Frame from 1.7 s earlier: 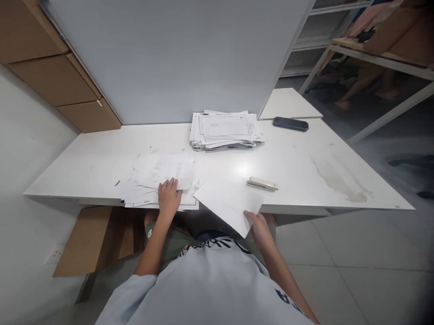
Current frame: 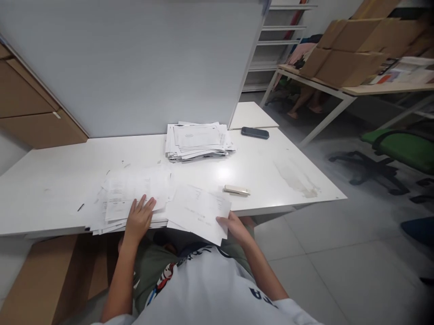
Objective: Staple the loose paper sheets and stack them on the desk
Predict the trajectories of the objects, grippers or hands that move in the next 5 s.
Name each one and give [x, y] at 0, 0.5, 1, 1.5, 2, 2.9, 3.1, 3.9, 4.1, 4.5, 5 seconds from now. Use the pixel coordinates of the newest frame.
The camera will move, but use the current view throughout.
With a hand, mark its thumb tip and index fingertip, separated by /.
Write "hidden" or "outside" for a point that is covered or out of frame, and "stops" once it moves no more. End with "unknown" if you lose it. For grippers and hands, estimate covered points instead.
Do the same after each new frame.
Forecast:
white sheets with sparse print: [198, 212] [197, 209] [211, 197] [206, 195] [200, 198] [209, 195] [200, 195] [202, 196] [203, 197] [209, 197] [207, 197]
left hand: [151, 211]/[158, 202] [171, 202]/[166, 191] [172, 216]/[180, 198] [182, 206]/[179, 202] [179, 206]/[174, 204] [186, 196]/[188, 188] [178, 198]/[182, 194] [179, 198]/[183, 194] [182, 199]/[184, 193] [190, 202]/[190, 192] [187, 201]/[189, 192]
right hand: [216, 218]/[215, 210] [222, 196]/[212, 196] [226, 195]/[224, 190] [227, 200]/[229, 192] [225, 203]/[226, 194] [232, 197]/[230, 188] [225, 203]/[223, 189] [226, 205]/[224, 195] [228, 204]/[226, 196] [239, 202]/[237, 191] [239, 198]/[231, 189]

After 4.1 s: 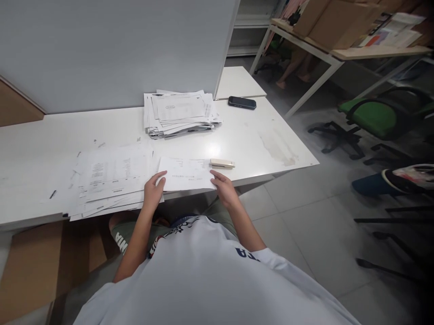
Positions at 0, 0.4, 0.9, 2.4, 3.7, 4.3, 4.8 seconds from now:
white sheets with sparse print: [186, 174] [192, 174] [190, 174] [188, 175] [179, 113] stops
white sheets with text columns: [116, 171] [116, 171] [116, 171] [116, 171] [125, 181] [151, 192] [182, 187]
left hand: [164, 178]/[166, 173] [173, 181]/[173, 170] [170, 180]/[171, 171] [164, 183]/[168, 173] [166, 186]/[162, 174] [148, 184]/[141, 173] [148, 196]/[151, 186]
right hand: [211, 179]/[209, 171] [222, 176]/[219, 166] [221, 173]/[214, 165] [220, 170]/[214, 167] [220, 172]/[215, 165] [199, 215]/[193, 216] [195, 199]/[194, 193]

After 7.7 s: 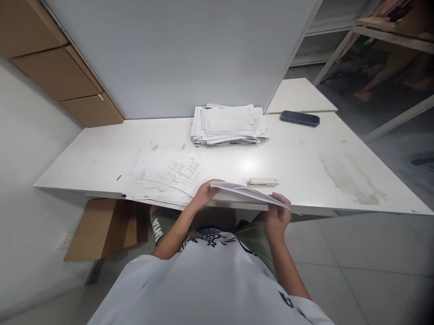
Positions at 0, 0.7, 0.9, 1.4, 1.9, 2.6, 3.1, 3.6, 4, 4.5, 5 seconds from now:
cream stapler: [262, 182] [262, 182] [262, 182] [262, 182] [260, 179] [260, 179] [256, 181] [256, 175] [259, 176] [265, 182] [265, 182]
white sheets with text columns: [250, 194] [250, 197] [249, 197] [216, 181] [233, 181] [233, 181] [232, 178] [225, 114] [228, 119] stops
white printed forms with punched holes: [180, 171] [180, 171] [180, 171] [180, 171] [180, 171] [180, 171] [180, 171] [180, 171] [180, 171] [204, 181] [223, 198]
left hand: [222, 188]/[225, 183] [221, 188]/[224, 184] [222, 188]/[225, 186] [193, 190]/[185, 175] [214, 185]/[212, 171] [216, 189]/[214, 173] [211, 184]/[216, 173] [207, 121]/[206, 111] [195, 139]/[193, 136] [188, 198]/[183, 184] [191, 201]/[191, 186]
right hand: [272, 200]/[273, 196] [271, 203]/[271, 199] [270, 203]/[270, 199] [262, 191]/[260, 184] [268, 191]/[262, 177] [268, 191]/[260, 179] [264, 183]/[258, 182] [256, 179]/[255, 175] [257, 180]/[255, 173] [237, 206]/[234, 205] [235, 205]/[239, 203]

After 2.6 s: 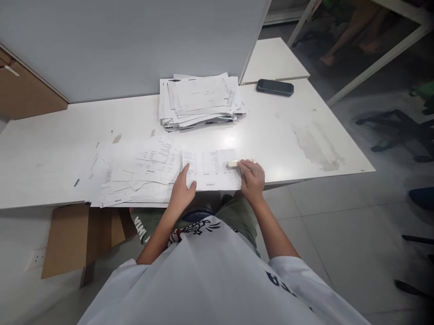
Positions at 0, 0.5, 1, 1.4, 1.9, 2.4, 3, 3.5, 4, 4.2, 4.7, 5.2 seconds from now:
white sheets with text columns: [210, 170] [209, 168] [193, 91] [198, 97] stops
white printed forms with punched holes: [153, 161] [153, 161] [153, 161] [153, 161] [179, 177] [203, 189] [217, 181] [209, 167] [196, 165] stops
white sheets with printed table: hidden hidden hidden hidden hidden hidden [147, 165] [123, 152] stops
left hand: [193, 182]/[190, 164] [187, 179]/[191, 165] [174, 101]/[171, 88] [162, 127]/[159, 122] [165, 196]/[158, 181] [169, 199]/[166, 183] [148, 181]/[145, 167] [176, 189]/[174, 169] [169, 177]/[165, 168] [174, 175]/[171, 167] [174, 169]/[175, 160] [183, 168]/[183, 160]
right hand: [245, 174]/[237, 164] [241, 167]/[235, 166] [234, 163]/[232, 159] [234, 165]/[232, 157] [216, 196]/[214, 194] [215, 195]/[219, 190] [225, 189]/[232, 182] [220, 174]/[229, 166] [221, 167]/[223, 163] [218, 171]/[218, 162] [240, 166]/[236, 156] [241, 167]/[237, 157]

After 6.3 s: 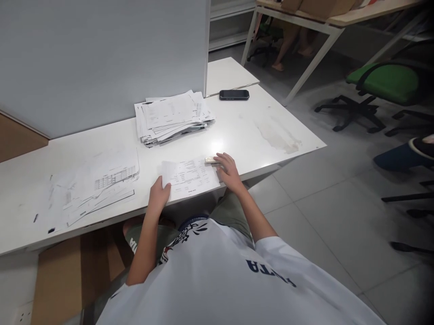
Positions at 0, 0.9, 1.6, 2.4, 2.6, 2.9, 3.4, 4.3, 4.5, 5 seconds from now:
cream stapler: [214, 161] [210, 165] [210, 166] [211, 169] [211, 170] [211, 169] [217, 168] stops
white printed forms with punched holes: [189, 177] [190, 175] [181, 171] [170, 121] stops
white sheets with printed table: [111, 172] [111, 172] [111, 172] [111, 172] [117, 181] [147, 178] [169, 183] [158, 184] [157, 186] [165, 196]
left hand: [169, 184]/[169, 179] [173, 179]/[172, 171] [160, 177]/[159, 168] [124, 159]/[125, 153] [133, 193]/[118, 184] [145, 191]/[135, 181] [142, 196]/[135, 181] [166, 211]/[170, 201] [165, 210]/[170, 202] [169, 219]/[173, 215]
right hand: [218, 168]/[213, 159] [220, 172]/[208, 163] [216, 167]/[209, 161] [213, 168]/[213, 165] [215, 169]/[214, 165] [216, 170]/[213, 164] [171, 203]/[168, 187] [175, 204]/[162, 197] [171, 209]/[160, 201] [191, 209]/[184, 212]

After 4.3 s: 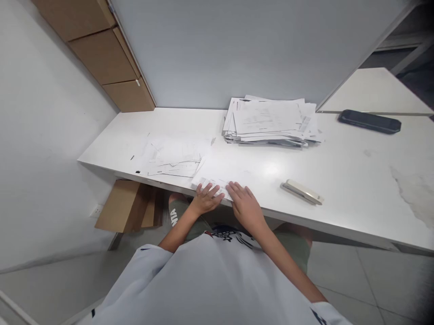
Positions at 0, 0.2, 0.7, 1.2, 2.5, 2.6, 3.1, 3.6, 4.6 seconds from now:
cream stapler: [302, 192] [302, 192] [302, 192] [302, 192] [302, 192] [302, 192] [286, 175] [280, 175] [277, 174]
white sheets with printed table: [224, 172] [223, 174] [227, 188] [239, 193] [262, 179] [259, 180] [253, 173] [252, 172] [274, 101]
left hand: [216, 200]/[224, 194] [220, 199]/[227, 195] [221, 209]/[226, 208] [201, 195]/[193, 178] [230, 171]/[229, 161] [229, 170]/[229, 163] [226, 170]/[226, 162] [226, 170]/[226, 161] [248, 101]/[248, 93]
right hand: [235, 200]/[225, 187] [228, 202]/[220, 189] [252, 216]/[239, 212] [254, 214]/[251, 215] [298, 199]/[290, 197] [312, 200]/[305, 195] [286, 179]/[280, 173] [285, 177]/[278, 177] [282, 175]/[278, 176]

